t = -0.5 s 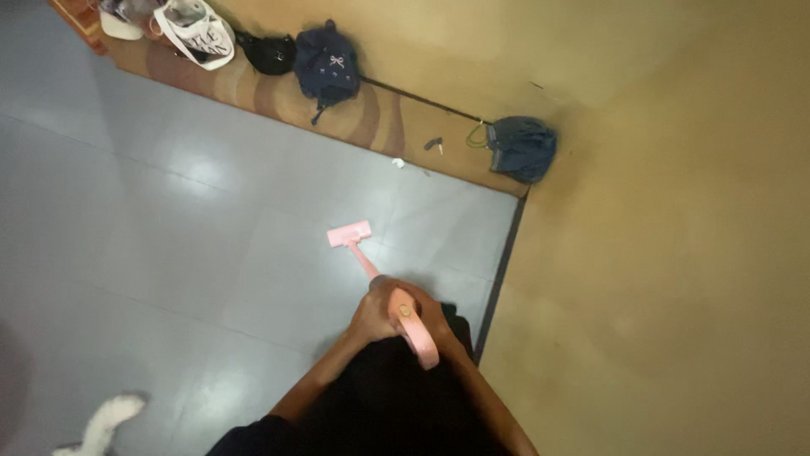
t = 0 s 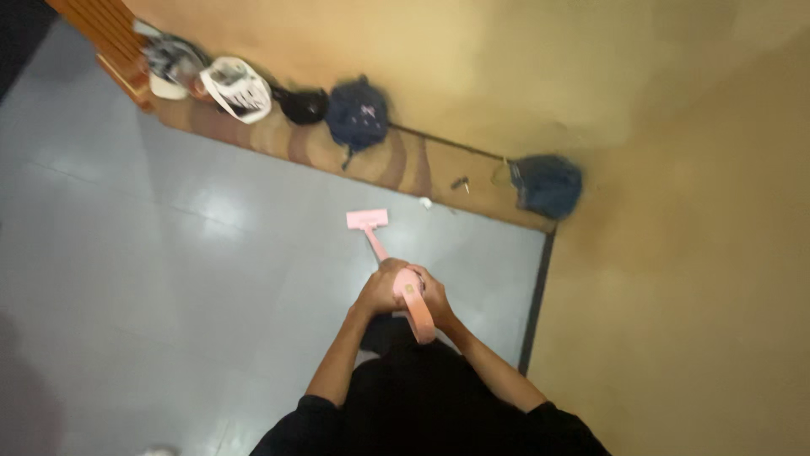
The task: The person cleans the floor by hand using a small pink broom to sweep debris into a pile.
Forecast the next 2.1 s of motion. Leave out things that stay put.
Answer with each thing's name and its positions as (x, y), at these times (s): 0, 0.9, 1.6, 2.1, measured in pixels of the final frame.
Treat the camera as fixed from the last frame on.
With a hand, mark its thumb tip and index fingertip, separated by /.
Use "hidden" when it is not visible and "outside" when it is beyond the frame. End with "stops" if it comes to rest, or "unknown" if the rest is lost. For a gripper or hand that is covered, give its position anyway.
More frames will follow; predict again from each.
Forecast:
pink stick vacuum-style sweeper: (391, 270) (343, 239) (268, 247) (258, 214)
left hand: (419, 299)/(414, 274) (370, 263)/(366, 232) (292, 276)/(287, 233) (276, 247)/(270, 206)
right hand: (397, 296)/(407, 268) (352, 258)/(353, 233) (274, 264)/(284, 238) (263, 233)/(271, 210)

